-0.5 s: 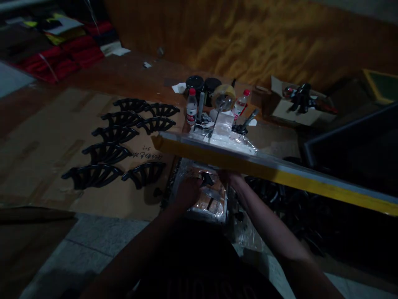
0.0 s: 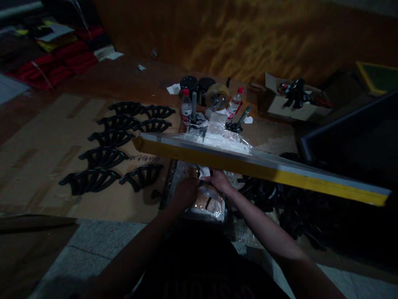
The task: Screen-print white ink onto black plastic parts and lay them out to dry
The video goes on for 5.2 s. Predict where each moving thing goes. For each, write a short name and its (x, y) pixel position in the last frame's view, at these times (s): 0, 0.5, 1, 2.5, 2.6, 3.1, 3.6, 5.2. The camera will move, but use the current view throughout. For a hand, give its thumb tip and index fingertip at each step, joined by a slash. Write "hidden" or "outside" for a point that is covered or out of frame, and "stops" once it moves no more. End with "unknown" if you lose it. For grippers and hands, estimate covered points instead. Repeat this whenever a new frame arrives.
aluminium screen-printing frame: (230, 153) (230, 153) (230, 153) (207, 185) (208, 185) (209, 185) (216, 186) (224, 139)
small ink squeegee: (216, 126) (216, 126) (216, 126) (205, 162) (203, 169) (198, 189) (215, 134) (215, 134)
white tissue: (205, 173) hidden hidden (235, 142) stops
nested row of black plastic parts: (142, 176) (142, 176) (142, 176) (142, 176) (142, 176) (142, 176) (142, 176) (153, 151)
black plastic part: (198, 176) (204, 177) (237, 194) hidden hidden hidden hidden hidden
left hand: (200, 188)/(200, 185) (202, 188)/(201, 181) (237, 199)/(237, 189) (180, 188)/(180, 177) (180, 188)/(180, 178) (180, 188)/(180, 178) (167, 170)/(178, 173) (149, 160)/(146, 159)
right hand: (202, 174)/(202, 170) (223, 167)/(225, 163) unknown

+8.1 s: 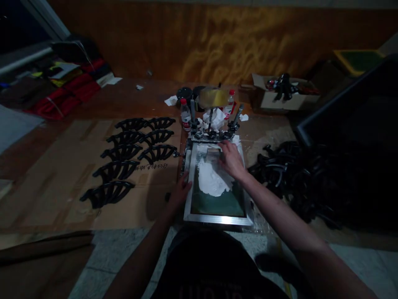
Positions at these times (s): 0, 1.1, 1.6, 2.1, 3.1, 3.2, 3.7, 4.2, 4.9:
aluminium screen-printing frame: (216, 182) (222, 180) (232, 140) (225, 136) (221, 182) (218, 181) (219, 181) (218, 181) (225, 155)
small ink squeegee: (214, 154) (217, 122) (217, 122) (217, 122) (217, 122) (217, 122) (209, 182) (212, 188) (217, 122)
black plastic part: hidden hidden (212, 181) (162, 176) (165, 184) stops
black plastic part: hidden hidden hidden (240, 181) hidden hidden hidden hidden (212, 181)
left hand: (191, 182)/(188, 173) (186, 175)/(188, 170) (191, 155)/(199, 160) (167, 180)/(164, 184) (186, 180)/(190, 174) (190, 184)/(189, 175) stops
right hand: (221, 159)/(221, 146) (222, 150)/(222, 136) (217, 182)/(219, 180) (238, 180)/(240, 183) (246, 170)/(246, 168) (251, 161)/(248, 157) (217, 184)/(213, 183) (217, 194)/(211, 191) (220, 181)/(222, 178)

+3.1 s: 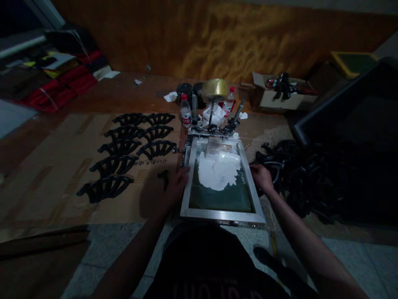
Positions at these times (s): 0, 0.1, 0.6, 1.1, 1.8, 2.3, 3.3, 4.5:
aluminium screen-printing frame: (220, 178) (217, 178) (217, 177) (216, 177) (224, 152) (229, 132) (225, 173) (217, 178)
small ink squeegee: (215, 147) (215, 147) (209, 176) (211, 183) (218, 118) stops
black plastic part: hidden hidden hidden hidden (211, 176) (154, 176) (159, 181) (159, 181)
right hand: (245, 166)/(244, 164) (250, 157)/(247, 154) (216, 179)/(212, 178) (216, 189)/(210, 186) (219, 176)/(221, 174) (245, 171)/(241, 167) unknown

